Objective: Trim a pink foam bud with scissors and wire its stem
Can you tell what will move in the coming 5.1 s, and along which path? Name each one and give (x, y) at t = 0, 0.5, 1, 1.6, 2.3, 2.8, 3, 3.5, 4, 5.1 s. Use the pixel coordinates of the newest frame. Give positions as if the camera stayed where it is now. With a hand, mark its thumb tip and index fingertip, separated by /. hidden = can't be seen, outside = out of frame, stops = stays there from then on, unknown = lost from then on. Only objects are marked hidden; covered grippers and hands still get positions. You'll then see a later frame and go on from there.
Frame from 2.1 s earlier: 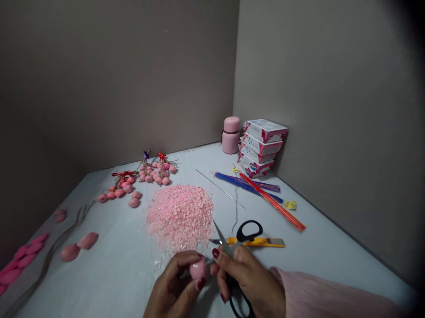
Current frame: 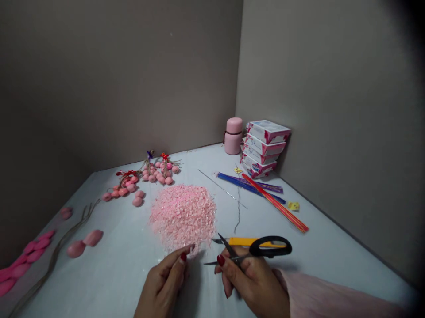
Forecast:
pink foam bud: (188, 270) (181, 262) (197, 271) (195, 266) (199, 270) (198, 275) (199, 279) (201, 266) (200, 284) (199, 284)
black-handled scissors: (236, 260) (237, 264) (244, 257) (245, 265) (244, 273) (240, 276) (237, 278) (235, 258) (235, 274) (237, 281)
left hand: (186, 253)/(193, 249) (181, 246)/(188, 243) (200, 281)/(204, 260) (192, 259)/(196, 251) (200, 267)/(201, 260) (202, 278)/(199, 273) (201, 274)/(202, 273) (204, 278)/(202, 254) (202, 263)/(208, 285) (197, 257)/(209, 286)
right hand: (217, 252)/(216, 271) (217, 256)/(216, 278) (226, 250)/(230, 287) (224, 255)/(226, 287) (218, 264)/(228, 302) (214, 270)/(227, 304) (212, 273)/(223, 306) (215, 256)/(225, 291) (211, 275)/(227, 306) (210, 275)/(222, 305)

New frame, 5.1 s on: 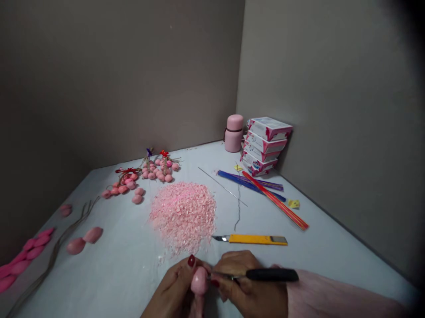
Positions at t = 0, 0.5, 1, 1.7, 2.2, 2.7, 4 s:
pink foam bud: (200, 281) (200, 271) (200, 277) (203, 275) (201, 271) (201, 278) (203, 277)
black-handled scissors: (238, 277) (235, 264) (234, 267) (235, 264) (234, 258) (233, 267) (233, 265)
left hand: (197, 254)/(210, 282) (203, 268)/(211, 264) (195, 252)/(211, 269) (202, 262)/(212, 268) (210, 276)/(206, 259) (200, 256)/(210, 272) (201, 258)/(213, 277)
right hand: (212, 272)/(222, 301) (211, 264)/(228, 293) (210, 267)/(228, 297) (210, 266)/(226, 294) (214, 255)/(226, 288) (209, 269)/(228, 298) (209, 265)/(230, 297)

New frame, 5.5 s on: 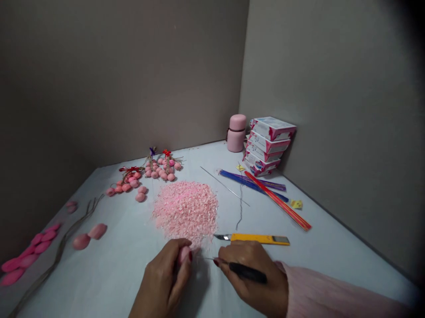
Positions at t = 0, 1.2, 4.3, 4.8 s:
black-handled scissors: (236, 267) (238, 250) (235, 260) (237, 256)
right hand: (216, 259)/(230, 279) (220, 243)/(234, 279) (210, 263)/(221, 280) (214, 256)/(223, 276)

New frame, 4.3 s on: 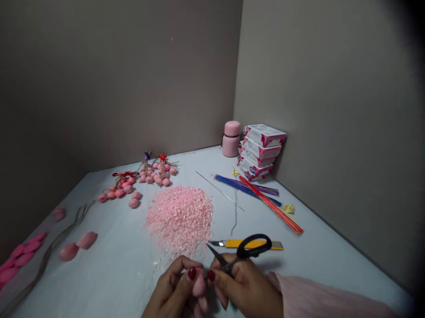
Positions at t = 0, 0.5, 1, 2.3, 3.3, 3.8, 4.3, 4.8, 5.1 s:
pink foam bud: hidden hidden (198, 286) (199, 270) (199, 274) (199, 282) (199, 273) (199, 282) (198, 274)
black-handled scissors: (228, 267) (230, 263) (231, 278) (231, 262) (230, 263) (230, 272) (230, 262) (228, 269) (230, 262)
right hand: (204, 271)/(215, 288) (207, 264)/(217, 284) (209, 280)/(225, 304) (209, 261)/(221, 286) (208, 262)/(222, 288) (206, 274)/(224, 302) (207, 261)/(220, 287) (205, 273)/(218, 294) (209, 260)/(218, 284)

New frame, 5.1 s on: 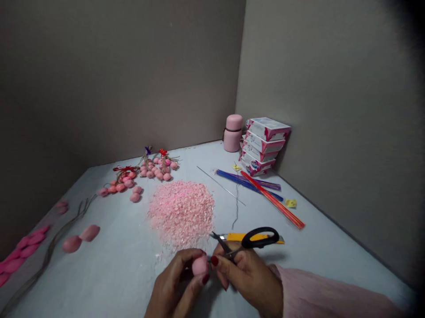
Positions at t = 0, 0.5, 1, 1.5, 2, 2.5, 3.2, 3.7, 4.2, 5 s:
pink foam bud: (200, 266) (199, 264) (199, 267) (189, 265) (188, 269) (187, 277) (176, 267) (186, 265) (180, 251) (159, 246)
black-handled scissors: (232, 254) (231, 255) (232, 256) (234, 249) (233, 251) (231, 259) (236, 244) (237, 244) (229, 247) hidden
left hand: (205, 270)/(204, 262) (202, 273)/(200, 253) (202, 265)/(207, 262) (185, 249)/(199, 254) (184, 256)/(200, 259) (208, 276)/(203, 275) (197, 275)/(189, 249) (189, 268)/(192, 269) (186, 253)/(184, 242) (156, 243)/(164, 233)
right hand: (210, 253)/(220, 276) (210, 253)/(220, 276) (210, 256)/(221, 279) (215, 243)/(214, 263) (213, 244)/(214, 265) (209, 261)/(218, 279) (220, 237)/(219, 251) (219, 237)/(218, 254) (212, 242)/(213, 259) unknown

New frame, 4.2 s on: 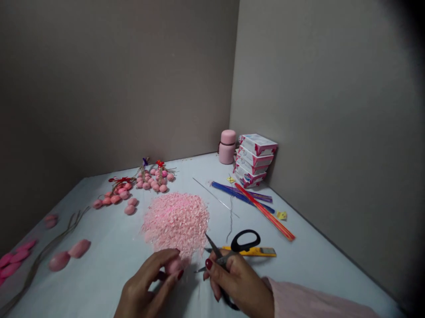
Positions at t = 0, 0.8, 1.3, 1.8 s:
pink foam bud: (174, 266) (154, 260) (162, 247) (177, 225)
left hand: (181, 267)/(178, 256) (151, 257)/(159, 247) (155, 245)/(163, 234) (177, 222)/(177, 219)

